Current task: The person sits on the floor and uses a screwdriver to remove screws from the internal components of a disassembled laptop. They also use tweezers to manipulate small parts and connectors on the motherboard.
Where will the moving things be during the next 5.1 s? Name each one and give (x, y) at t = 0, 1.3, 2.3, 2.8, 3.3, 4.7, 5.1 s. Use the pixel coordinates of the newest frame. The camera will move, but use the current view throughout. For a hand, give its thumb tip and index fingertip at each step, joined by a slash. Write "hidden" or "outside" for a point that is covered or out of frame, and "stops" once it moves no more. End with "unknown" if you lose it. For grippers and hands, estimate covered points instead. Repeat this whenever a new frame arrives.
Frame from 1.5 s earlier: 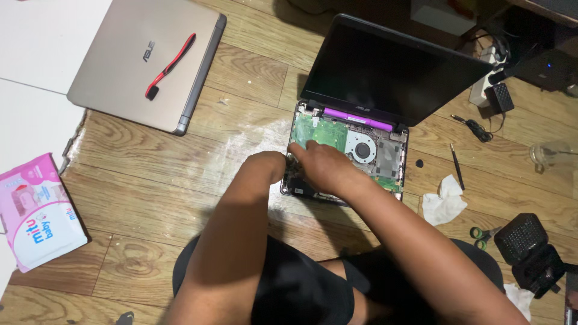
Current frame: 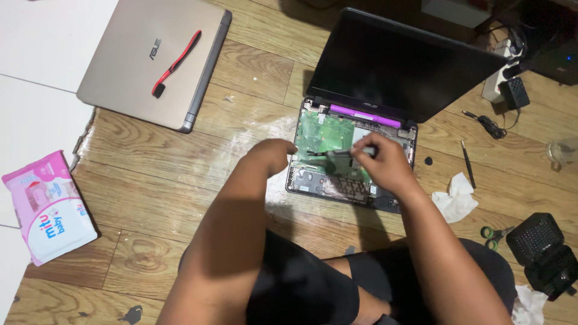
gray precision screwdriver: (341, 154) (333, 167) (325, 172) (325, 171) (324, 172) (378, 152) (376, 151)
left hand: (279, 158)/(296, 149) (289, 143)/(293, 139) (270, 159)/(294, 148) (269, 159)/(293, 148) (269, 159)/(293, 149) (360, 128)/(362, 122) (353, 121)/(354, 120)
right hand: (352, 151)/(355, 149) (350, 171)/(350, 170) (334, 175)/(338, 171) (336, 173)/(339, 171) (334, 174)/(337, 171) (400, 156)/(395, 164) (399, 157)/(395, 163)

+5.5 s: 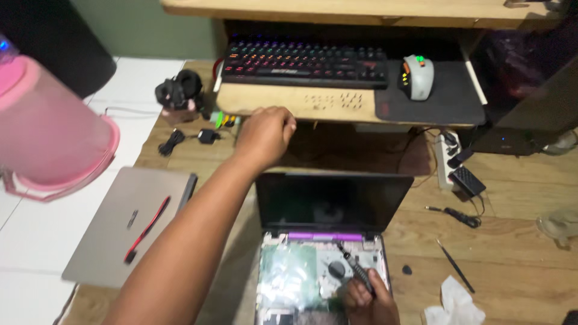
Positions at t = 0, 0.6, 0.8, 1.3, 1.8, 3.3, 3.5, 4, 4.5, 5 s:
open disassembled black laptop: (323, 238) (323, 238) (323, 238) (323, 238) (323, 238) (316, 241) (321, 239) (314, 255) (316, 262) (318, 257)
gray precision screwdriver: (356, 267) (346, 260) (347, 256) (334, 254) (332, 281) (398, 278) (422, 281) stops
tiny laptop screw: (299, 188) (306, 98) hidden hidden hidden hidden hidden hidden hidden hidden
left hand: (289, 127)/(289, 127) (303, 103)/(300, 104) (304, 101)/(300, 102) (271, 233)/(274, 218) (277, 297)/(287, 267) (250, 209)/(258, 207) (250, 207)/(259, 206) (234, 231)/(261, 246) (263, 277)/(262, 287) (343, 289)/(338, 278)
right hand: (371, 269)/(365, 278) (368, 265)/(352, 270) (368, 262)/(353, 268) (354, 261)/(353, 262) (331, 283)/(339, 278) (393, 295)/(403, 290) (387, 315)/(401, 321) (399, 304)/(415, 316) (398, 279)/(409, 275) (355, 297)/(359, 296)

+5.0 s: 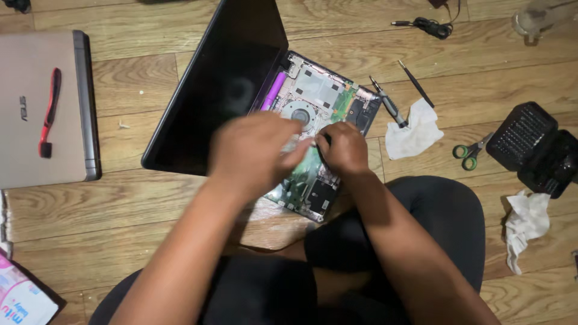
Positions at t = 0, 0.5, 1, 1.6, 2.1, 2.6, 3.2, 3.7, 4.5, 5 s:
left hand: (296, 149)/(288, 139) (300, 137)/(295, 138) (300, 139)/(296, 139) (300, 139)/(296, 140) (303, 141)/(296, 141) (300, 137)/(296, 141) stops
right hand: (318, 137)/(322, 135) (315, 142)/(321, 144) stops

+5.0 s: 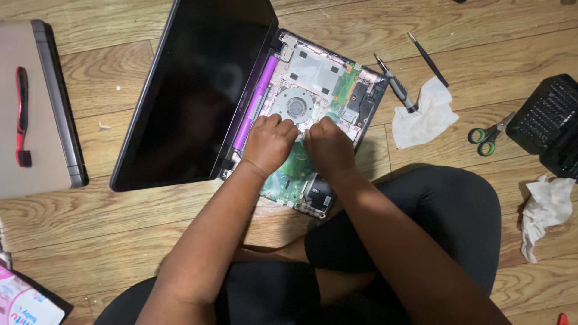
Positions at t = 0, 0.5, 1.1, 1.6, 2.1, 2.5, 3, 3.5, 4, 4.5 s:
open disassembled black laptop: (257, 103) (257, 103) (257, 103) (257, 103) (257, 103) (257, 103) (257, 103) (257, 110) (247, 101) (246, 94)
left hand: (290, 136)/(292, 137) (296, 136)/(291, 137) (298, 134)/(292, 136) (290, 128)/(290, 125) (288, 127)/(288, 126) (287, 131)/(287, 130) (268, 142)/(265, 146) (208, 188)/(229, 167) (180, 154)/(185, 148) (173, 111)/(169, 113)
right hand: (305, 135)/(314, 140) (307, 137)/(317, 138) (306, 133)/(316, 137) (319, 131)/(313, 116) (314, 128)/(314, 126) (320, 113)/(320, 112) (353, 92)/(354, 89) (351, 70)/(360, 50) (343, 85)/(355, 81) (340, 103)/(357, 88)

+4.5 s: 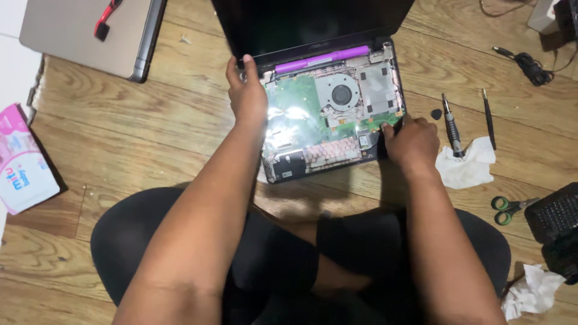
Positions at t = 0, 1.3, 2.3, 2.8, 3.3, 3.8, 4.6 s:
open disassembled black laptop: (323, 72) (285, 63) stops
left hand: (246, 56)/(234, 59) (261, 148)/(272, 123) (257, 156)/(257, 137) (196, 157)/(174, 124) (168, 133)/(139, 102) (263, 149)/(253, 138) (264, 147)/(266, 139)
right hand: (384, 126)/(404, 121) (282, 160)/(281, 155) (290, 162)/(290, 156) (344, 138)/(343, 130) (253, 82)/(255, 74) (284, 148)/(283, 143) (277, 146)/(271, 140)

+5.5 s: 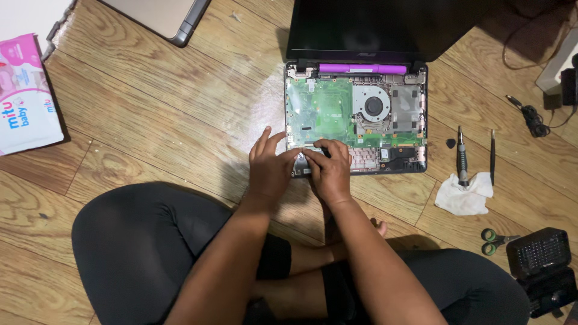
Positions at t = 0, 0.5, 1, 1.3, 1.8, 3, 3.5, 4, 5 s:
left hand: (294, 158)/(300, 149) (294, 158)/(299, 151) (294, 157)/(298, 151) (294, 157)/(298, 150) (294, 158)/(298, 149) (294, 158)/(299, 150) (297, 158)/(302, 151) (300, 154)/(298, 143) (303, 141)/(300, 116)
right hand: (308, 159)/(303, 152) (309, 158)/(306, 152) (307, 154)/(305, 150) (308, 152)/(305, 149) (308, 151)/(305, 149) (310, 150)/(308, 149) (314, 153)/(310, 149) (320, 153)/(315, 148) (349, 165)/(378, 158)

